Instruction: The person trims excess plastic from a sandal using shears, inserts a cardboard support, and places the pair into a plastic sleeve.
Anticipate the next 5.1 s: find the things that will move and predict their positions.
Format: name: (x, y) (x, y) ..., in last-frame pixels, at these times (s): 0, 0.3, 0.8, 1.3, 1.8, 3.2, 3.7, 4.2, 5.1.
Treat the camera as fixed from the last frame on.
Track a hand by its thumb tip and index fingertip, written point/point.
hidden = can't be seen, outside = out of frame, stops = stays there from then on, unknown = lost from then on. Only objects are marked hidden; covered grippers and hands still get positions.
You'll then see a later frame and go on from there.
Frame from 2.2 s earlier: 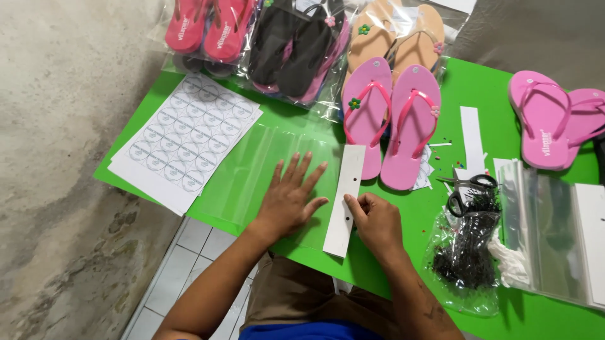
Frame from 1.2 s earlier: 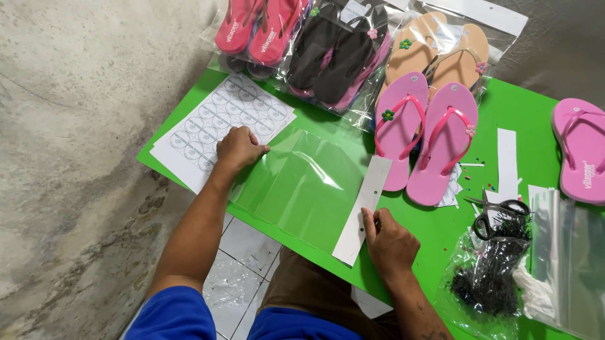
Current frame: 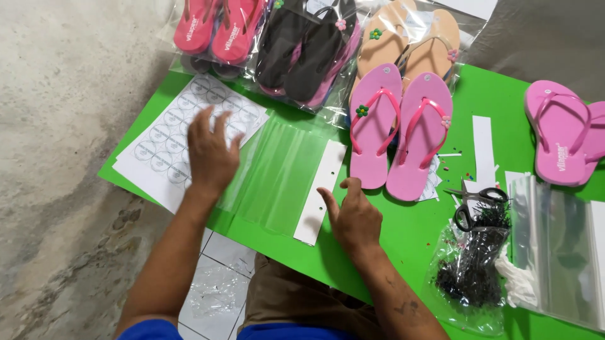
pair of pink flip-flops with flower charms: (398, 132) (398, 132) (398, 132) (398, 132) (398, 132) (398, 132) (397, 134) (395, 133) (388, 144)
left hand: (240, 131)/(227, 112) (306, 191)/(297, 157) (251, 159)/(219, 151) (233, 146)/(222, 149) (232, 141)/(214, 140) (352, 172)/(325, 153) (368, 180)/(347, 172) (375, 174)/(360, 168) (367, 187)/(358, 183)
right hand: (319, 193)/(344, 187) (297, 227)/(309, 197) (301, 229)/(312, 202) (305, 228)/(316, 204) (305, 227)/(317, 204) (343, 205)/(348, 189) (405, 186)/(436, 176) (408, 178)/(410, 174) (389, 196)/(398, 193)

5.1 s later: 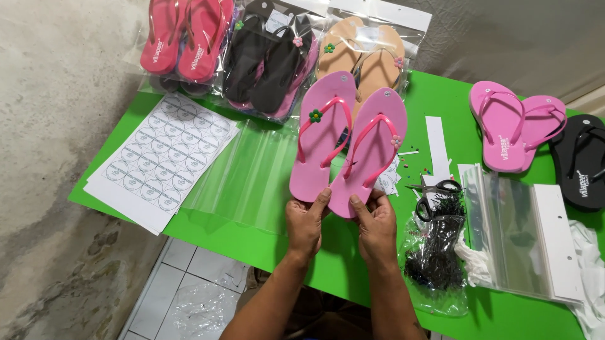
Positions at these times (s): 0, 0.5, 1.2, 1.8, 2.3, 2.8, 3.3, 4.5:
clear plastic sleeve with white header card: (241, 172) (241, 172) (241, 172) (252, 173) (253, 169) (246, 168) (243, 165) (255, 179)
pair of pink flip-flops with flower charms: (348, 144) (355, 204) (409, 284) (438, 268) (440, 263) (418, 250) (405, 228) (373, 189)
left hand: (332, 184)/(325, 182) (317, 249)/(310, 235) (344, 290)/(354, 266) (322, 207)/(315, 170) (310, 189)/(301, 183) (313, 186)/(302, 181) (297, 190)/(298, 178) (306, 195)/(306, 189)
right hand: (353, 191)/(362, 188) (452, 191)/(446, 168) (467, 253)/(447, 265) (499, 254)/(482, 260) (504, 246)/(488, 248) (475, 231)/(460, 239) (458, 208)/(455, 229) (416, 171)/(413, 187)

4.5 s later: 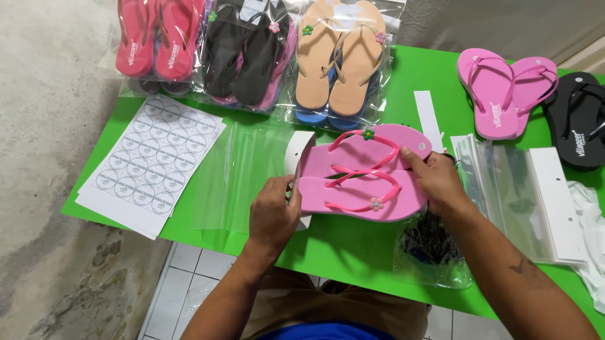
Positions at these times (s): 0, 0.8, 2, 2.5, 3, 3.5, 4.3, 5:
clear plastic sleeve with white header card: (241, 175) (240, 172) (245, 180) (257, 182) (274, 173) (270, 186) (268, 195) (264, 190)
pair of pink flip-flops with flower charms: (361, 173) (318, 185) (314, 201) (312, 205) (324, 197) (310, 197) (296, 204) (293, 202)
left hand: (293, 186)/(293, 179) (296, 184)/(289, 162) (307, 183)/(306, 179) (325, 191)/(328, 192) (298, 228)/(295, 203) (316, 260)/(315, 238) (319, 215)/(324, 192) (322, 208)/(318, 187)
right hand: (402, 150)/(401, 166) (372, 186)/(384, 165) (351, 206)/(371, 187) (343, 210)/(354, 203) (374, 199)/(372, 203) (353, 208)/(353, 206) (335, 221)/(334, 229) (330, 220)/(337, 221)

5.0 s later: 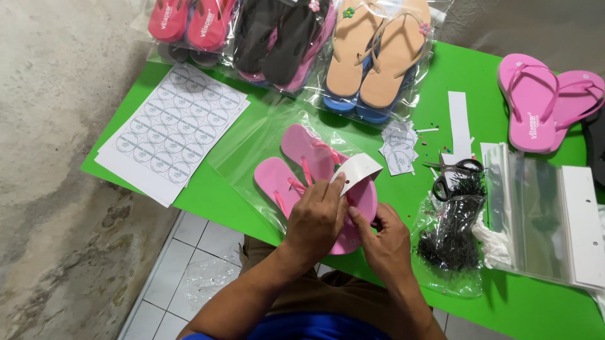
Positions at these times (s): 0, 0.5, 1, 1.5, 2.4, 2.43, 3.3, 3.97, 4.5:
clear plastic sleeve with white header card: (291, 170) (295, 171) (297, 169) (303, 172) (312, 176) (311, 176) (303, 174) (303, 177) (308, 187)
pair of pink flip-flops with flower charms: (316, 187) (322, 191) (324, 192) (321, 189) (328, 189) (327, 189) (321, 185) (307, 180) (297, 179)
left hand: (346, 196)/(344, 174) (349, 201)/(351, 180) (352, 197)/(351, 175) (362, 205)/(363, 185) (333, 246)/(343, 205) (333, 245)/(343, 206) (303, 246)/(306, 209) (333, 248)/(339, 222) (339, 279)/(357, 261)
right hand: (352, 209)/(358, 212) (366, 209)/(368, 205) (364, 213)/(382, 200) (373, 199)/(371, 190) (363, 238)/(368, 241) (363, 237)/(369, 241) (362, 233)/(362, 227) (347, 234)/(343, 226) (333, 235)/(342, 222)

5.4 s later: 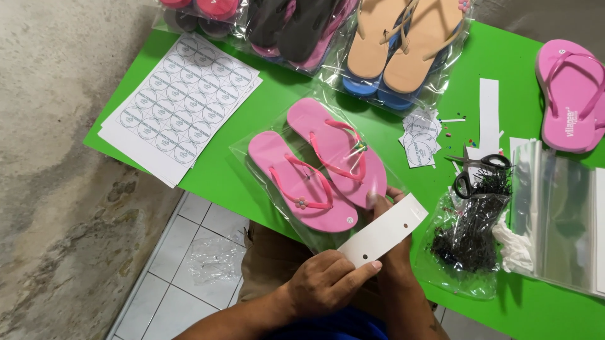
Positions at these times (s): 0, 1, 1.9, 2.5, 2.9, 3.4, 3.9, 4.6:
pair of pink flip-flops with flower charms: (319, 165) (315, 169) (311, 171) (316, 169) (318, 170) (319, 170) (319, 169) (314, 185)
left hand: (359, 278)/(376, 264) (359, 270)/(372, 258) (363, 268)/(376, 259) (363, 267)/(375, 259) (358, 258)/(351, 232) (334, 241)/(326, 216) (265, 153)/(250, 138) (247, 196)/(242, 206)
right hand: (370, 195)/(376, 190) (335, 228)/(364, 227) (340, 226)/(353, 224) (355, 201)/(356, 183) (357, 206)/(349, 189) (344, 239)/(341, 224) (403, 253)/(385, 234) (401, 165)/(399, 174)

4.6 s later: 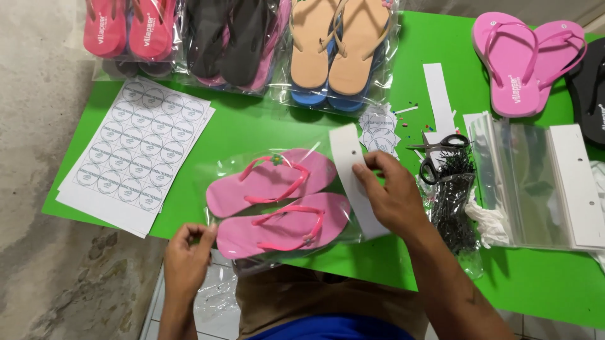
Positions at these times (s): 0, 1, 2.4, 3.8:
clear plastic sleeve with white header card: (293, 200) (298, 209) (307, 206) (311, 203)
pair of pink flip-flops with flower charms: (278, 203) (297, 212) stops
small printed paper label: hidden (378, 144) (386, 121) (327, 162)
left hand: (216, 228)/(214, 239) (240, 88)/(238, 92) (299, 122)/(300, 120) (298, 119)/(300, 117)
right hand: (355, 166)/(357, 174) (380, 151)/(393, 138) (390, 122)/(389, 118) (333, 144)/(331, 148)

